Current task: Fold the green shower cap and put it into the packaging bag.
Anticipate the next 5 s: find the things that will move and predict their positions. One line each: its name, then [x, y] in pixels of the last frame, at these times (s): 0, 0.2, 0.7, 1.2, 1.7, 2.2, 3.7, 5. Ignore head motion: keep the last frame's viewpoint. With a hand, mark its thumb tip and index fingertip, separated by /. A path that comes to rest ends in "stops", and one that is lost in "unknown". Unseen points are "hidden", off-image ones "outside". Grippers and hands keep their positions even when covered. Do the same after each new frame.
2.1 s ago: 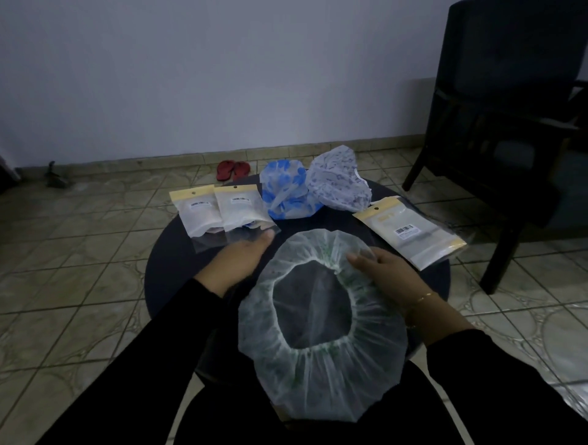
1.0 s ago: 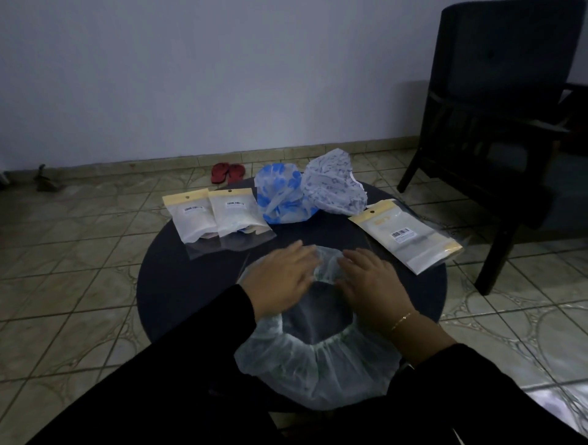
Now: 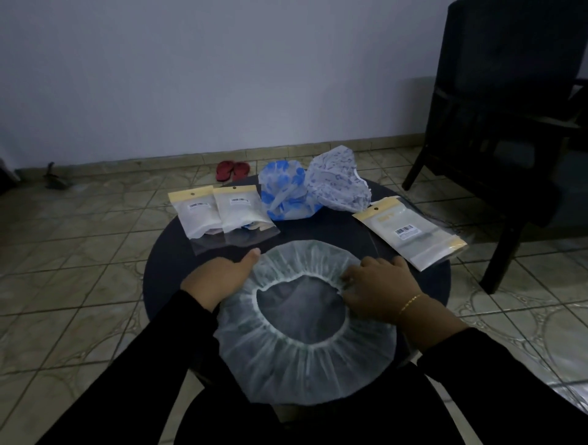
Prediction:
green patterned shower cap: [306, 321] [312, 333] [317, 347] [315, 347] [315, 349] [315, 334] [315, 319] [312, 289]
left hand: [258, 248]/[241, 284] [269, 254]/[252, 280] [276, 262]/[268, 276] [281, 267]/[285, 260] [296, 294]/[300, 264] [285, 278]/[282, 257] [226, 321]/[254, 309] [243, 286]/[232, 273]
right hand: [340, 287]/[345, 278] [329, 284]/[334, 272] [321, 281]/[307, 258] [324, 276]/[312, 252] [317, 293]/[307, 270] [331, 272]/[332, 260] [400, 311]/[368, 293] [382, 278]/[387, 247]

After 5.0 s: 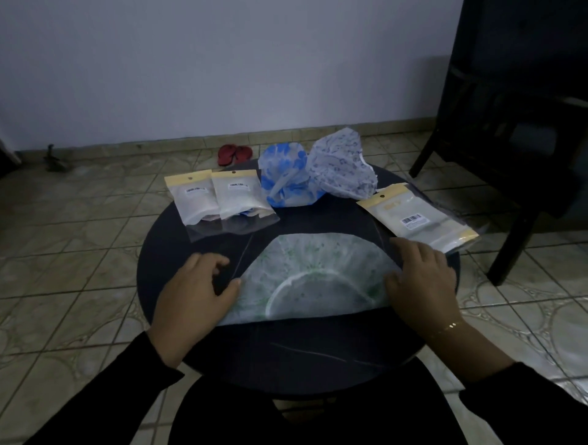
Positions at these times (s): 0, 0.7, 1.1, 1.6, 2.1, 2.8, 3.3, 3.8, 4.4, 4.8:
green patterned shower cap: [312, 280] [319, 289] [312, 287] [321, 288] [310, 294] [323, 281] [320, 269] [319, 268] [321, 265] [322, 264]
left hand: [239, 276]/[228, 262] [322, 321]/[316, 258] [325, 319]/[318, 255] [322, 322]/[317, 259] [298, 279]/[306, 260] [326, 312]/[303, 256] [336, 315]/[323, 294] [335, 316]/[327, 321] [338, 325]/[319, 322] [330, 306]/[317, 299]
right hand: [386, 270]/[394, 237] [326, 282]/[333, 251] [311, 280]/[313, 243] [346, 282]/[350, 252] [354, 254]/[350, 239] [325, 249]/[324, 226] [337, 349]/[327, 299] [356, 345]/[344, 308] [354, 307]/[354, 301] [351, 299]/[352, 290]

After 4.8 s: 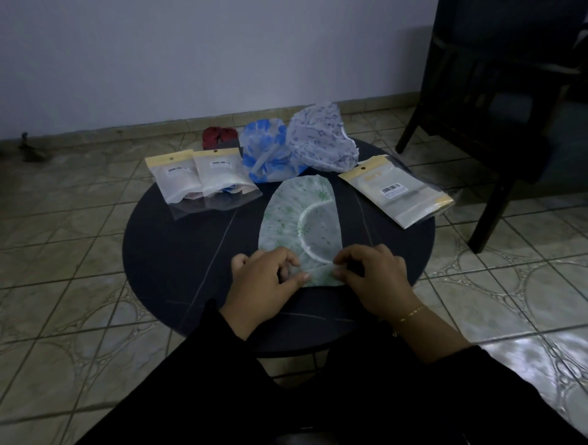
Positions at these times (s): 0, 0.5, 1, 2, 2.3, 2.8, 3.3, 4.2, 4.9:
green patterned shower cap: [302, 232] [301, 231] [299, 225] [295, 224] [294, 223] [296, 224] [295, 224] [297, 227] [299, 228]
left hand: [311, 271]/[299, 266] [324, 285]/[324, 264] [322, 273]/[320, 261] [305, 251]/[288, 243] [301, 252]/[298, 250] [294, 259]/[290, 255] [291, 241]/[259, 258] [294, 246]/[291, 248] [293, 238]/[280, 226]
right hand: [331, 264]/[332, 256] [331, 266]/[330, 258] [330, 261]/[331, 253] [329, 243]/[342, 240] [328, 246]/[329, 239] [325, 263]/[329, 245] [325, 234]/[336, 247] [327, 254]/[326, 243] [326, 235]/[337, 235]

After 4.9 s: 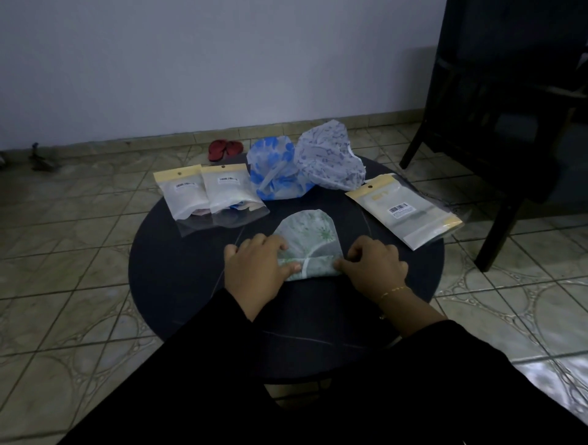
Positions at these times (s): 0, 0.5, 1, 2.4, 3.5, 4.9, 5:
green patterned shower cap: [307, 248] [309, 246] [313, 250] [314, 236] [298, 247] [391, 216] [397, 215]
left hand: [301, 258]/[287, 245] [308, 277]/[305, 249] [299, 252]/[298, 240] [298, 224]/[290, 227] [288, 239]/[279, 222] [386, 225]/[383, 243] [386, 226]/[384, 233]
right hand: [333, 256]/[345, 256] [333, 267]/[330, 250] [334, 249]/[348, 275] [330, 223]/[345, 231] [307, 240]/[312, 220] [397, 253]/[392, 240] [406, 248]/[401, 238]

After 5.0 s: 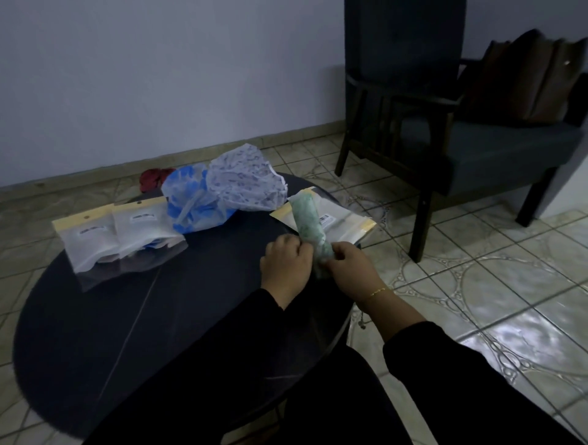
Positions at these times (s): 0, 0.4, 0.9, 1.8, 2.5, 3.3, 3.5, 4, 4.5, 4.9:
green patterned shower cap: [311, 230] [321, 228] [286, 241] [247, 251] [243, 251] [246, 238] [258, 266] [272, 275] [257, 287] [250, 287]
white packaging bag with yellow header: [329, 219] [307, 227] [249, 275] [207, 298] [199, 302] [195, 307] [186, 304] [169, 310] [159, 312] [157, 323]
left hand: [304, 242]/[305, 249] [306, 258]/[308, 247] [275, 287]/[264, 298] [225, 323]/[215, 278] [230, 285]/[214, 290] [258, 299]/[210, 274] [251, 301]/[227, 259] [251, 294]/[219, 273] [217, 294]/[212, 275] [237, 299]/[215, 276]
right hand: [323, 262]/[320, 252] [326, 255]/[328, 248] [293, 257]/[297, 254] [254, 271]/[255, 265] [252, 275]/[253, 264] [257, 258]/[257, 242] [270, 271]/[282, 248] [295, 263]/[288, 266] [273, 270]/[269, 274] [276, 265]/[265, 269]

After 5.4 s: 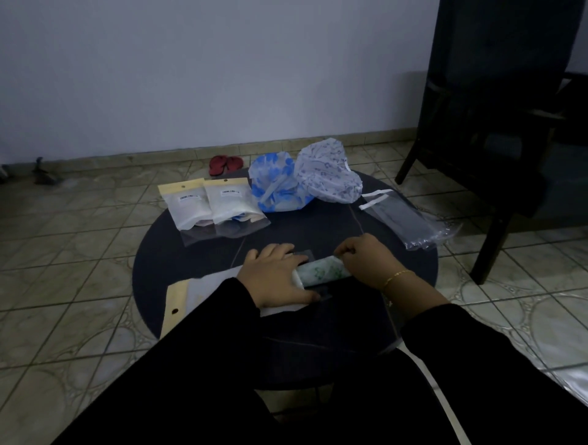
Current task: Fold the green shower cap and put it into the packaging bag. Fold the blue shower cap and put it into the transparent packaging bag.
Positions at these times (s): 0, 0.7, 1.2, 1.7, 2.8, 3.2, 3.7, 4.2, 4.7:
green patterned shower cap: [318, 273] [305, 269] hidden hidden hidden hidden hidden hidden hidden
white packaging bag with yellow header: [230, 297] [232, 291] [243, 283] [245, 284] [250, 285] [256, 222] [225, 175] [224, 193] [236, 190]
blue patterned shower cap: [277, 183] [277, 183] [277, 183] [277, 183] [277, 183] [277, 183] [277, 183] [276, 178] [273, 160]
left hand: [320, 295]/[308, 252] [321, 283]/[303, 229] [302, 296]/[290, 242] [309, 298]/[291, 233] [310, 316]/[288, 242] [257, 245]/[224, 212] [220, 186]/[213, 172] [215, 199]/[212, 192] [231, 194]/[230, 188]
right hand: [346, 252]/[333, 254] [307, 262]/[316, 243] [306, 246]/[309, 244] [297, 232]/[308, 238] [300, 266]/[297, 261] [300, 244]/[302, 236] [281, 199]/[280, 191] [278, 199]/[283, 205] [273, 179]/[274, 184]

